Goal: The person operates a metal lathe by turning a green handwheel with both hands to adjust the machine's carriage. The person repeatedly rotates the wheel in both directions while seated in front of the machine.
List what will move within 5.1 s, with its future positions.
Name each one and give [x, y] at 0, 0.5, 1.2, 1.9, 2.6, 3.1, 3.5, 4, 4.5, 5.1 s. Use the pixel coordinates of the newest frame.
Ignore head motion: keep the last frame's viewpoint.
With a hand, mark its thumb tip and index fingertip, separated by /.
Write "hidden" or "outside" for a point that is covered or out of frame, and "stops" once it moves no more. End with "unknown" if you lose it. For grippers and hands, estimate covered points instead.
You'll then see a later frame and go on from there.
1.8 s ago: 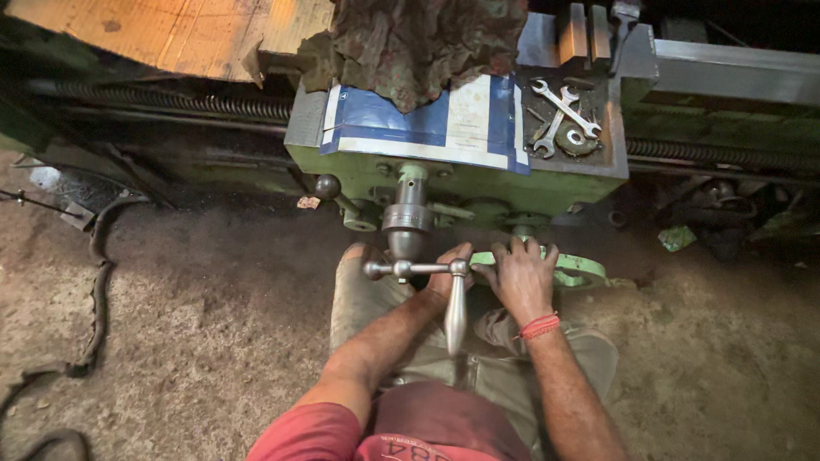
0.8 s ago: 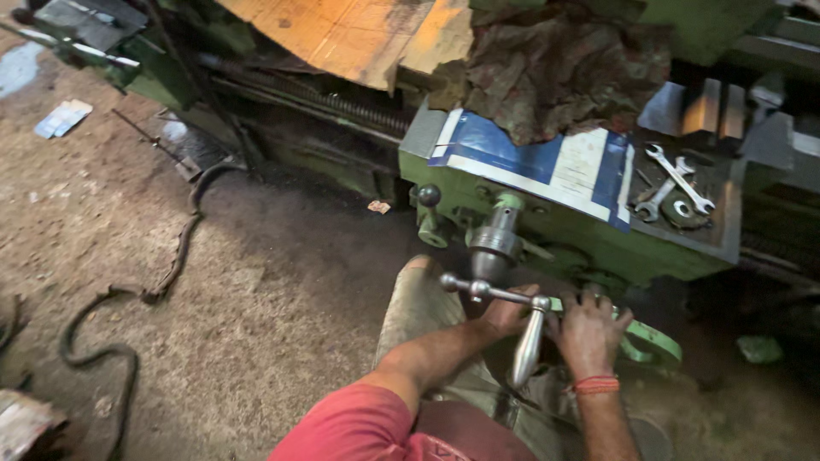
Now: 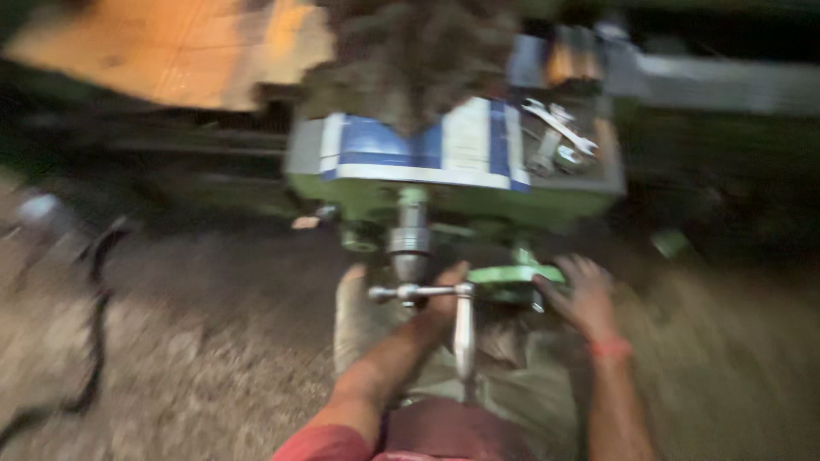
left hand: [478, 280]/[470, 262] [460, 288]/[453, 263] [486, 285]/[478, 260] [483, 283]/[472, 270] stops
right hand: [534, 281]/[554, 258] [501, 282]/[529, 258] [508, 282]/[535, 260] [505, 281]/[532, 264] [501, 281]/[529, 264] [499, 281]/[526, 263] [497, 281]/[523, 260] stops

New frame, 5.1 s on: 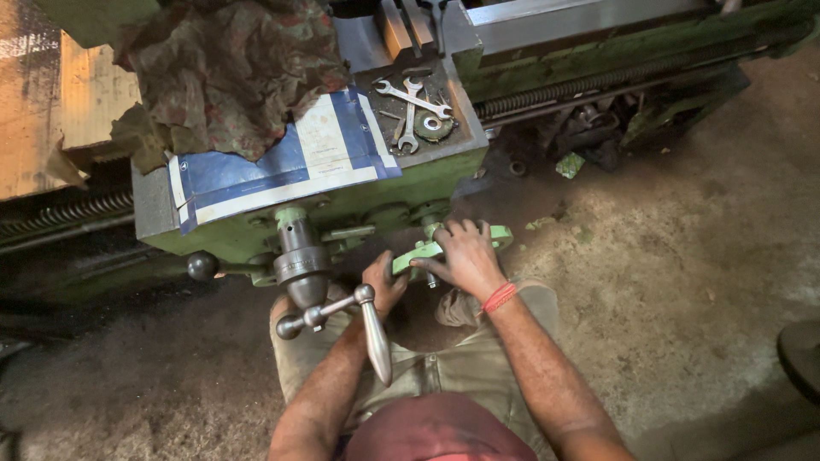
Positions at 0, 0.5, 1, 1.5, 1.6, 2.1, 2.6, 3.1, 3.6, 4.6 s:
right hand: [414, 265]/[437, 239] [412, 266]/[434, 236] [411, 267]/[434, 236] [408, 267]/[431, 229] [408, 267]/[429, 228] [405, 269]/[430, 236] [403, 269]/[428, 238] [402, 271]/[430, 242] [400, 271]/[427, 243] [396, 272]/[421, 244]

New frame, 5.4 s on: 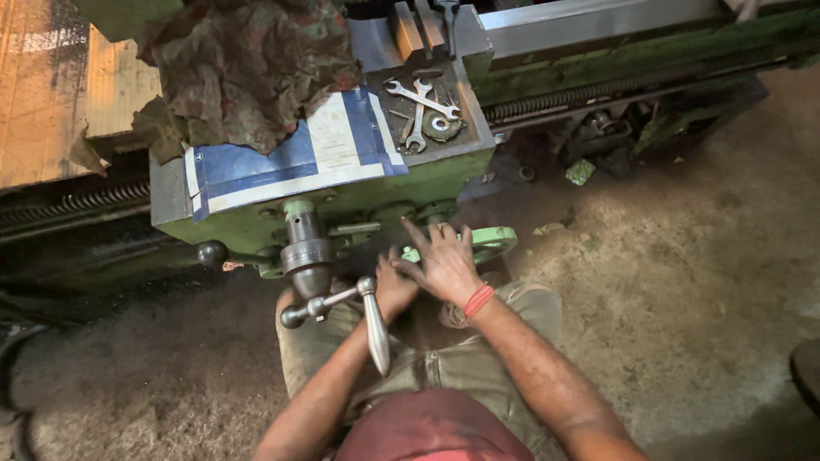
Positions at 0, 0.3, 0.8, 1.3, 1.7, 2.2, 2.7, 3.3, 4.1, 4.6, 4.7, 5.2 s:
left hand: [427, 272]/[394, 241] [424, 263]/[394, 235] [422, 270]/[402, 252] [420, 272]/[404, 253] [418, 272]/[402, 253] [417, 271]/[402, 251] [416, 271]/[398, 247] [416, 272]/[399, 250] [413, 273]/[400, 249] [413, 274]/[399, 250] [412, 275]/[401, 251] [410, 275]/[407, 255]
right hand: [394, 267]/[406, 217] [392, 268]/[405, 220] [435, 263]/[453, 230] [432, 262]/[452, 230] [430, 262]/[451, 231] [427, 262]/[447, 233] [426, 263]/[447, 235] [424, 263]/[444, 233] stops

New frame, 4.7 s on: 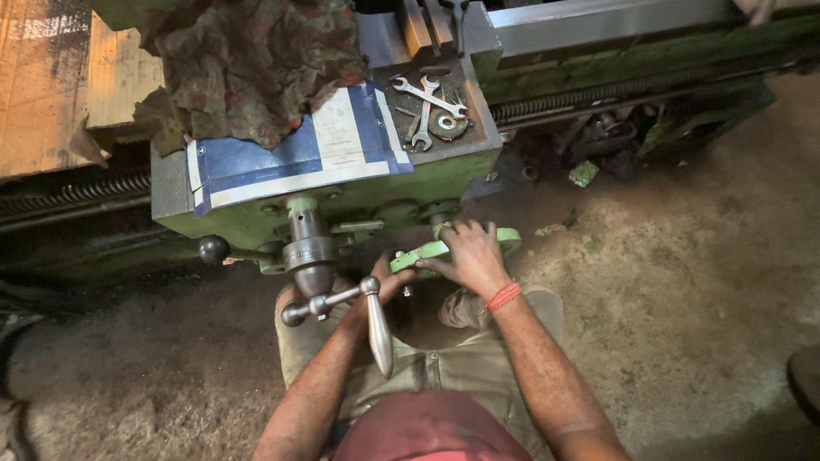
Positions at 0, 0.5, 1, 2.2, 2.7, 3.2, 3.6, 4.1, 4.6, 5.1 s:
right hand: [421, 265]/[441, 237] [420, 265]/[441, 235] [419, 266]/[440, 239] [415, 268]/[438, 233] [413, 269]/[436, 236] [411, 269]/[434, 238] stops

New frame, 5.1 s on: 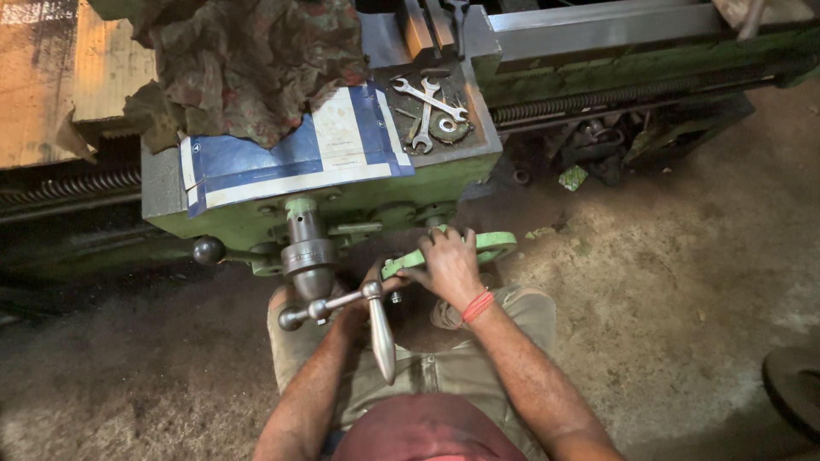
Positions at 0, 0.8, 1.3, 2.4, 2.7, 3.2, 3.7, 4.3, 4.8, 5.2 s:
left hand: [408, 279]/[404, 251] [411, 279]/[405, 252] [409, 277]/[404, 253] [405, 277]/[402, 262] [405, 283]/[403, 269] stops
right hand: [401, 275]/[425, 246] [400, 276]/[423, 249] [398, 277]/[421, 250] [395, 277]/[418, 252] [394, 277]/[418, 253] [393, 278]/[413, 253] [437, 264]/[458, 232] [432, 264]/[454, 236] stops

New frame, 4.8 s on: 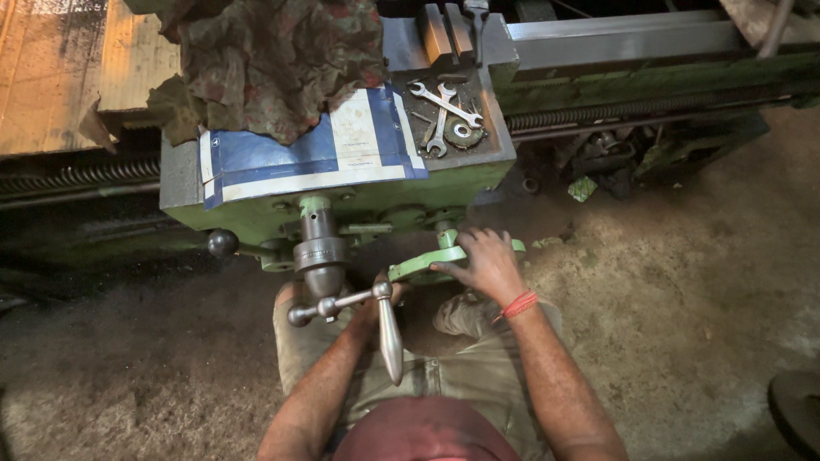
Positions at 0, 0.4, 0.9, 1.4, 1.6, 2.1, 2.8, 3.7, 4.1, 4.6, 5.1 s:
left hand: [407, 288]/[410, 277] [412, 284]/[411, 276] [406, 286]/[406, 275] [408, 290]/[412, 279] [410, 290]/[414, 277] [417, 285]/[418, 269] [423, 285]/[429, 272] [422, 287]/[427, 271] stops
right hand: [436, 268]/[460, 239] [435, 269]/[459, 241] [432, 270]/[458, 242] [430, 269]/[456, 241] [429, 271]/[456, 243] [427, 271]/[454, 241] [425, 272]/[452, 243] [422, 273]/[449, 248] stops

